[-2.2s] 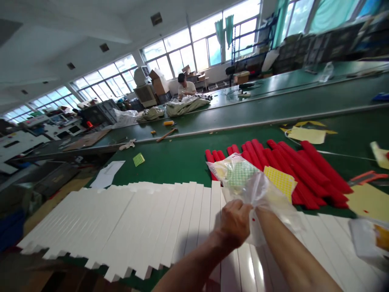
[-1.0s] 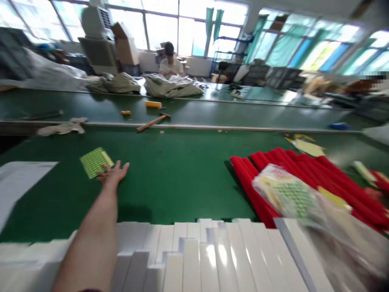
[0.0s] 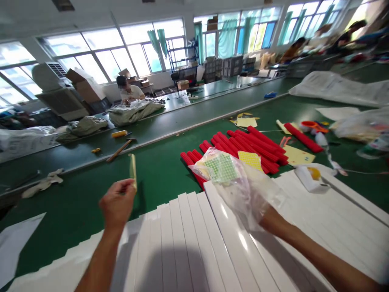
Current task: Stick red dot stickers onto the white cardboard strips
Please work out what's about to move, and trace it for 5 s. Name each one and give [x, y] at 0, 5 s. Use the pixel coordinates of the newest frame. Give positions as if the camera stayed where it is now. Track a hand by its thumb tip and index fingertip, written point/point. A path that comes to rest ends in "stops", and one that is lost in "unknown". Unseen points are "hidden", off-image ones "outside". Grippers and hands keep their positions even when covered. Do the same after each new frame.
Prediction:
clear plastic bag of sticker sheets: [237, 182] [239, 171]
left hand: [131, 185]/[131, 180] [256, 192]/[261, 194]

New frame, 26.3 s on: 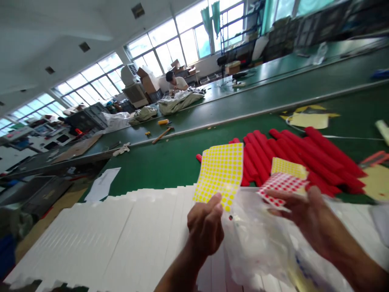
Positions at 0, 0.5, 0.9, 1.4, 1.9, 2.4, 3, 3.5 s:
clear plastic bag of sticker sheets: [267, 243] [267, 243] [267, 243] [267, 243] [289, 233] [279, 245] [326, 244] [350, 241]
red dot sticker sheet: [281, 189] [283, 187] [285, 186] [285, 186] [253, 202] [257, 190] [213, 192] [232, 186]
yellow dot sticker sheet: [220, 175] [266, 200] [260, 207] [257, 200] [176, 216] [225, 243] [277, 236] [303, 232]
left hand: [214, 216]/[220, 211] [263, 232]/[243, 204] [245, 193]/[244, 191] [244, 191]/[242, 190] [171, 211]/[168, 208] [221, 224]/[222, 226] [252, 229]/[255, 235] [234, 213]/[246, 227]
right hand: [303, 186]/[269, 195] [282, 199]/[287, 208] [277, 199]/[279, 205] [277, 192]/[270, 195] [224, 257]/[237, 209] [264, 218]/[263, 224] [225, 236]/[221, 236] [242, 224]/[237, 228]

